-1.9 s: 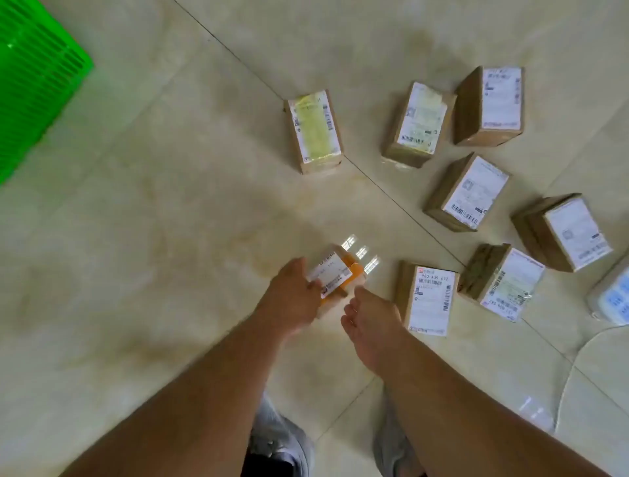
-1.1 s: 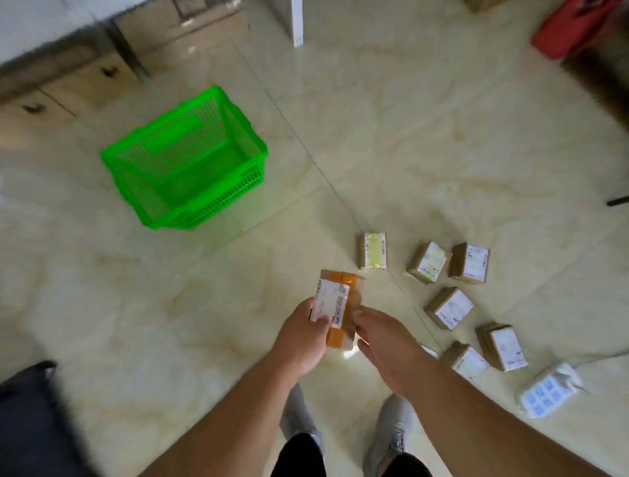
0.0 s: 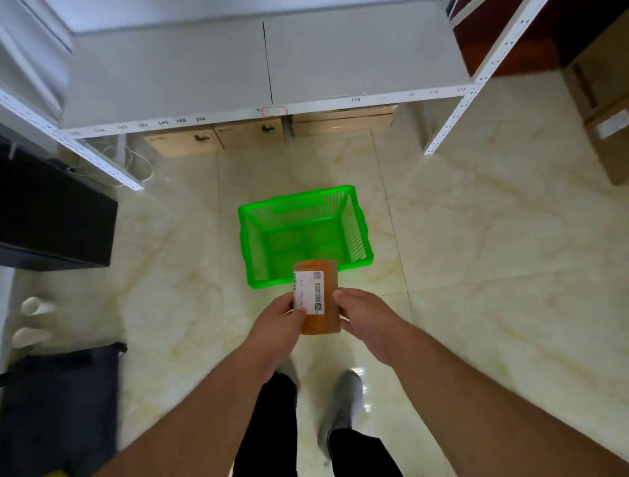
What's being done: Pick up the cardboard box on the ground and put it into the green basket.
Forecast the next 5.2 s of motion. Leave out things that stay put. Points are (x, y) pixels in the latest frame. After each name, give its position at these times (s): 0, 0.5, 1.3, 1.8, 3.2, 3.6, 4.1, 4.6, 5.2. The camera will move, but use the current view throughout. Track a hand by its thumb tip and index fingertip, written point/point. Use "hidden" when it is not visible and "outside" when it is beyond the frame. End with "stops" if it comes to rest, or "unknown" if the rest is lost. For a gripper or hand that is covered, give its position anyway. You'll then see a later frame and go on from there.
orange-taped cardboard box: (316, 296) (279, 247) (276, 238) stops
cardboard box with yellow label: (428, 380) (428, 380) (428, 380) (428, 380) (428, 380) (428, 380) (424, 381) (409, 359) (342, 293)
left hand: (305, 311)/(317, 295) (262, 252)/(270, 244) (283, 240)/(281, 236) (286, 246)/(282, 249) (418, 396)/(411, 382) (428, 396)/(419, 383) (421, 393)/(426, 390) (405, 370)/(412, 364) (334, 305)/(345, 295)
right hand: (336, 293)/(323, 299) (283, 235)/(272, 241) (282, 234)/(280, 232) (286, 236)/(284, 230) (441, 423)/(445, 423) (446, 413)/(443, 407) (437, 400)/(428, 396) (427, 374)/(419, 375) (361, 302)/(349, 297)

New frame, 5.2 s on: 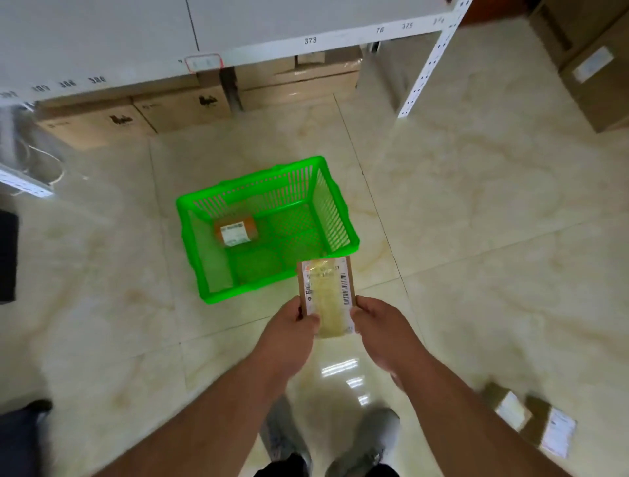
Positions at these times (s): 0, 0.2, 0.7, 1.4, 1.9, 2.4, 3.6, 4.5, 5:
cardboard box with yellow label: (326, 296) (301, 274) (291, 221) (281, 227) (271, 221) stops
left hand: (318, 317)/(332, 299) (293, 296)/(303, 273) (290, 234)/(293, 218) (283, 236)/(288, 230) (283, 225)/(283, 218) (286, 228)/(280, 231) (430, 364)/(414, 342) outside outside
right hand: (357, 307)/(337, 301) (328, 279)/(312, 275) (311, 216)/(300, 216) (290, 217)/(292, 221) (278, 211)/(278, 210) (292, 212)/(290, 203) (446, 408)/(436, 406) outside outside

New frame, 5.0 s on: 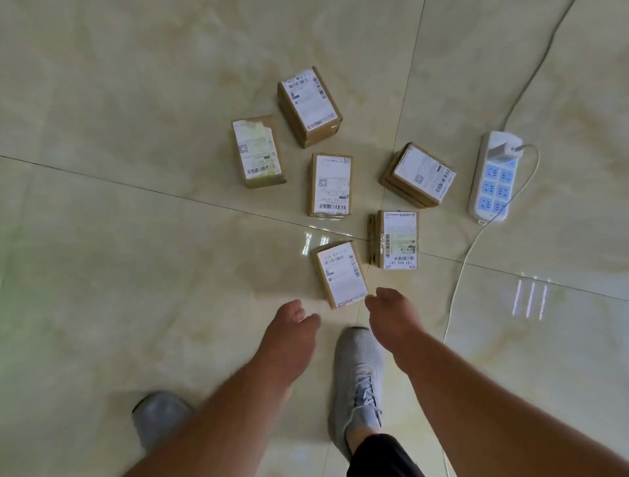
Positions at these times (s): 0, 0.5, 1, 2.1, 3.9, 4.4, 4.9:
cardboard box with white label: (340, 274) (341, 276) (216, 298) outside outside outside outside
left hand: (322, 318)/(307, 306) (338, 300)/(346, 284) (187, 332)/(200, 308) outside unknown
right hand: (373, 299)/(370, 296) (364, 280)/(353, 280) (233, 302)/(217, 302) outside outside outside outside

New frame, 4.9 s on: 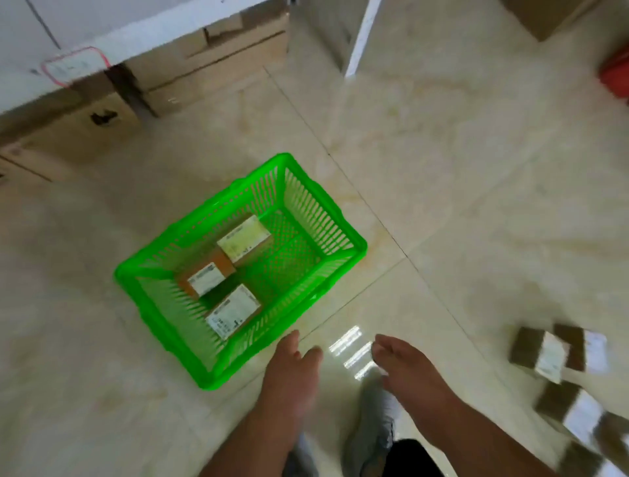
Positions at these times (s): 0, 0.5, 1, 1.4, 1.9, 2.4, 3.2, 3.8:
taped cardboard box with greenish-white label: (585, 462) (585, 462) (585, 462) (585, 462) (585, 462) (585, 462) outside (544, 444)
left hand: (317, 344)/(299, 323) (518, 430)/(483, 393) outside outside outside outside outside outside/(574, 467)
right hand: (366, 351)/(367, 343) (544, 458)/(540, 451) outside outside outside outside outside outside

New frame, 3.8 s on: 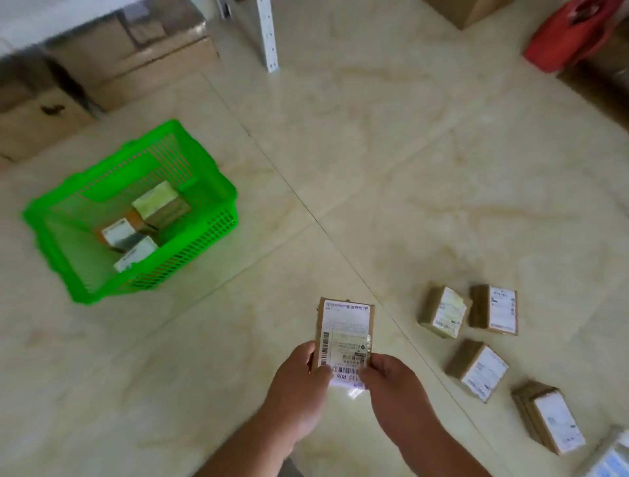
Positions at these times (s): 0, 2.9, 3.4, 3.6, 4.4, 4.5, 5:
taped cardboard box with greenish-white label: (345, 342) (175, 223) (175, 225) (175, 225) (175, 225) hidden hidden
left hand: (326, 364)/(336, 342) (155, 232)/(158, 225) (132, 205)/(141, 206) (162, 217)/(178, 209) (349, 370)/(353, 349) (382, 391)/(382, 367) (448, 403)/(440, 379)
right hand: (365, 373)/(350, 374) (161, 226)/(160, 222) (145, 192)/(167, 223) (189, 241)/(196, 249) (401, 426)/(410, 430) (440, 441)/(459, 451) (503, 470)/(516, 470)

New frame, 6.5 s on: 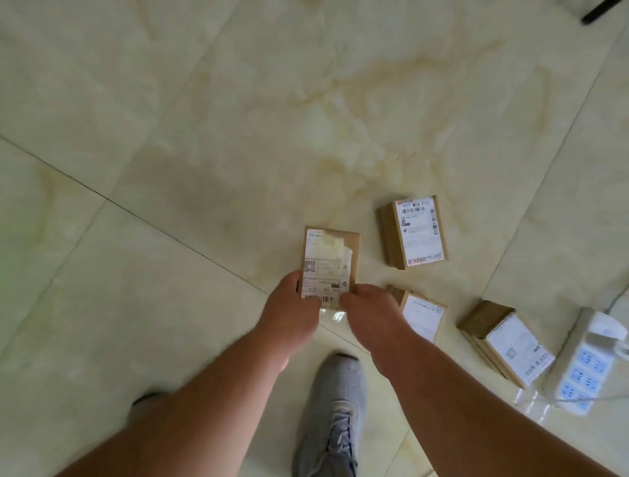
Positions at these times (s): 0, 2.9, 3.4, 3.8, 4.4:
cardboard box with yellow-stained label: (329, 268) outside outside stops
left hand: (315, 296)/(326, 274) outside outside outside outside

